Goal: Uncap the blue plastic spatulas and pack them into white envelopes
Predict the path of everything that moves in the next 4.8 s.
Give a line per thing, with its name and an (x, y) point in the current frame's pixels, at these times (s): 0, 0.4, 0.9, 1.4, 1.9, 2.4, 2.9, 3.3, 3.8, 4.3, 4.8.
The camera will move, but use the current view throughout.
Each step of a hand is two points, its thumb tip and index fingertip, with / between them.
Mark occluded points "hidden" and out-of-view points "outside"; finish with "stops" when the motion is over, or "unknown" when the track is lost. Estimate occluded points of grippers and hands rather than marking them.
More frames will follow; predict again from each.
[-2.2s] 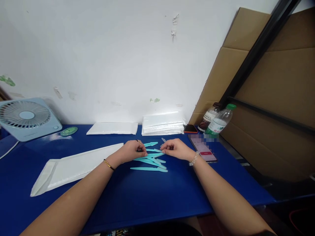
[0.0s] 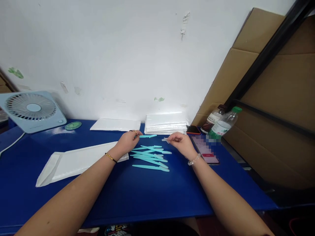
white padded envelope: (80, 161) (80, 161) (80, 161) (80, 161) (80, 161) (80, 161) (80, 161) (80, 161) (80, 161) (80, 161) (122, 145)
bunch of blue plastic spatulas: (151, 158) (151, 158) (151, 158) (151, 158) (151, 158) (151, 158) (154, 159) (154, 159) (166, 156) (189, 146) (182, 139)
clear plastic cap: hidden hidden (167, 140) (164, 142) (165, 146) (163, 149) hidden hidden hidden hidden hidden
left hand: (139, 136)/(142, 136) (143, 139)/(147, 140) (147, 144)/(147, 146) (148, 151)/(146, 151) (148, 150)/(146, 151) (152, 148)/(149, 150) (151, 162)/(150, 159) (149, 160)/(149, 158) (170, 157)/(166, 156) (151, 161)/(153, 143) (125, 121)/(123, 121)
right hand: (168, 141)/(169, 141) (168, 142)/(167, 141) (170, 140)/(168, 139) (168, 142)/(167, 144) (167, 148)/(168, 149) (164, 150)/(162, 150) (157, 164)/(156, 158) (157, 162)/(154, 156) (171, 144)/(163, 130) (176, 137)/(172, 143) (169, 137)/(167, 136)

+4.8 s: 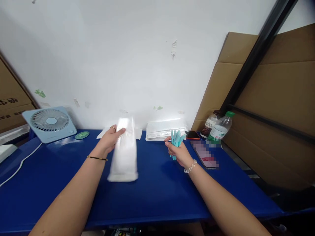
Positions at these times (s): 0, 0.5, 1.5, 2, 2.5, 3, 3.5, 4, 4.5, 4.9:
white padded envelope: (125, 150) (146, 137) (148, 140) (127, 151) (134, 149) (145, 141) (137, 137) (125, 133) stops
white padded envelope: (166, 126) (166, 126) (166, 126) (166, 126) (166, 126) (166, 126) (166, 126) (166, 126) (166, 131) (163, 155)
bunch of blue plastic spatulas: (176, 143) (179, 142) (176, 123) hidden hidden hidden hidden hidden hidden hidden
left hand: (128, 129)/(126, 129) (126, 127)/(122, 126) (151, 150)/(150, 136) (144, 152)/(153, 141) (144, 147)/(151, 142) (135, 137)/(137, 132) (127, 133)/(124, 130) (129, 140)/(129, 133) (136, 143)/(132, 135) (154, 172)/(157, 145)
right hand: (167, 142)/(166, 141) (168, 141)/(173, 143) (174, 115)/(168, 122) (143, 129)/(141, 119) (147, 137)/(148, 134) (166, 136)/(168, 144) (160, 137)/(156, 141) (185, 126)/(185, 124) (185, 132)/(188, 128) (180, 153)/(180, 148)

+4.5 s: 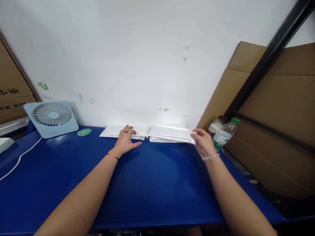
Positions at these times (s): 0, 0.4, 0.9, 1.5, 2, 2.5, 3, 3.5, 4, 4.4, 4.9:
white padded envelope: (172, 133) (169, 156) (165, 155) (160, 149) (144, 150) (128, 151) (113, 152) (114, 153) (111, 152) stops
bunch of blue plastic spatulas: hidden hidden hidden (184, 164) (169, 163) (160, 170) (165, 172) stops
blue plastic spatula: hidden hidden hidden hidden hidden hidden (161, 160) (161, 161) (163, 150) (159, 150) (163, 151)
left hand: (141, 143)/(137, 135) (160, 174)/(162, 146) (150, 158)/(154, 149) (146, 144)/(156, 137) unknown
right hand: (192, 135)/(194, 131) (187, 155)/(186, 151) (182, 144)/(178, 144) (171, 170)/(167, 152) (169, 168)/(165, 152) (164, 173)/(157, 159) (174, 157)/(172, 156) (173, 159)/(173, 159) (170, 151)/(171, 150) (174, 151)/(173, 150) (167, 157)/(166, 156)

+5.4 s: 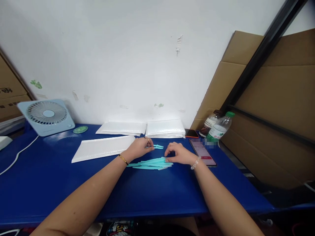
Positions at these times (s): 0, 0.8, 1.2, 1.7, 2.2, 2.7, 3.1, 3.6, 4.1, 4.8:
blue plastic spatula: hidden hidden (154, 160) (158, 147) (154, 147) hidden hidden hidden hidden hidden
blue plastic spatula: hidden hidden hidden hidden (154, 163) (155, 146) (154, 146) hidden hidden hidden
blue plastic spatula: hidden hidden hidden hidden hidden hidden (157, 168) (156, 146) hidden hidden
blue plastic spatula: hidden hidden hidden hidden hidden hidden hidden (157, 165) (160, 159) (154, 152)
right hand: (166, 158)/(167, 156) (166, 149)/(166, 150) (165, 157)/(166, 156) (167, 150)/(168, 150) (165, 162)/(166, 161) (169, 150)/(171, 149) (168, 175)/(167, 168) (169, 151)/(169, 152) (168, 162)/(167, 161) (164, 166)/(163, 161)

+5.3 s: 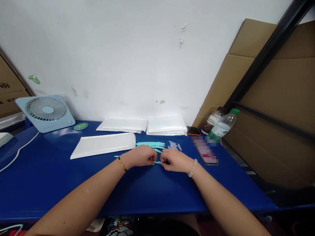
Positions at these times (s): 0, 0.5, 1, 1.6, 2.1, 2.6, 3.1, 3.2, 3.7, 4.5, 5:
bunch of blue plastic spatulas: (152, 146) (152, 146) (152, 146) (158, 149) (157, 162) (153, 164) stops
blue plastic spatula: (137, 162) (137, 158) (156, 154) hidden hidden hidden hidden hidden hidden hidden hidden
blue plastic spatula: hidden hidden hidden hidden hidden (158, 156) (157, 138) stops
left hand: (153, 164)/(154, 164) (145, 156)/(146, 148) (153, 155)/(150, 156) (156, 152)/(158, 145) (158, 161)/(159, 155) (153, 157)/(153, 158) (154, 142)/(152, 144) (155, 142)/(152, 145) (156, 142)/(154, 145) (154, 156)/(151, 157) (153, 155)/(150, 156)
right hand: (166, 164)/(166, 164) (174, 148)/(174, 149) (161, 154)/(161, 155) (171, 165)/(170, 163) (176, 142)/(175, 142) (172, 146)/(173, 145) (173, 139)/(172, 140) (173, 138)/(172, 139) (170, 137)/(171, 140) (173, 148)/(174, 149) (171, 146)/(172, 148)

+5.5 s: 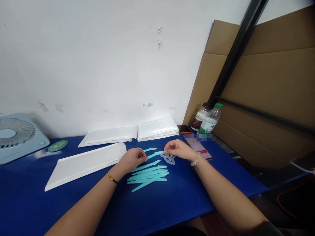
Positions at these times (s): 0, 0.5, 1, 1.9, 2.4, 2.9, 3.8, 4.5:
blue plastic spatula: (154, 155) (148, 152) (149, 149) (149, 149) (149, 149) (149, 149) hidden hidden
blue plastic spatula: (149, 165) (149, 165) (152, 154) (152, 150) (149, 152) hidden hidden hidden
blue plastic spatula: hidden hidden hidden hidden (156, 166) (153, 153) (150, 152) (150, 152)
clear plastic cap: hidden (174, 148) (170, 140) (159, 147) hidden hidden hidden hidden
clear plastic cap: hidden hidden hidden hidden hidden hidden (165, 160) (163, 152)
left hand: (148, 158)/(144, 160) (145, 157)/(143, 154) (147, 157)/(145, 158) (146, 152)/(145, 154) (150, 168)/(148, 168) (146, 156)/(143, 157) (147, 160)/(145, 157) (149, 167)/(146, 170)
right hand: (164, 153)/(165, 154) (176, 146)/(176, 146) (169, 142)/(168, 138) (161, 149)/(161, 149) (162, 153)/(164, 153) (163, 151)/(163, 152) (168, 163)/(168, 161) (164, 153)/(164, 154)

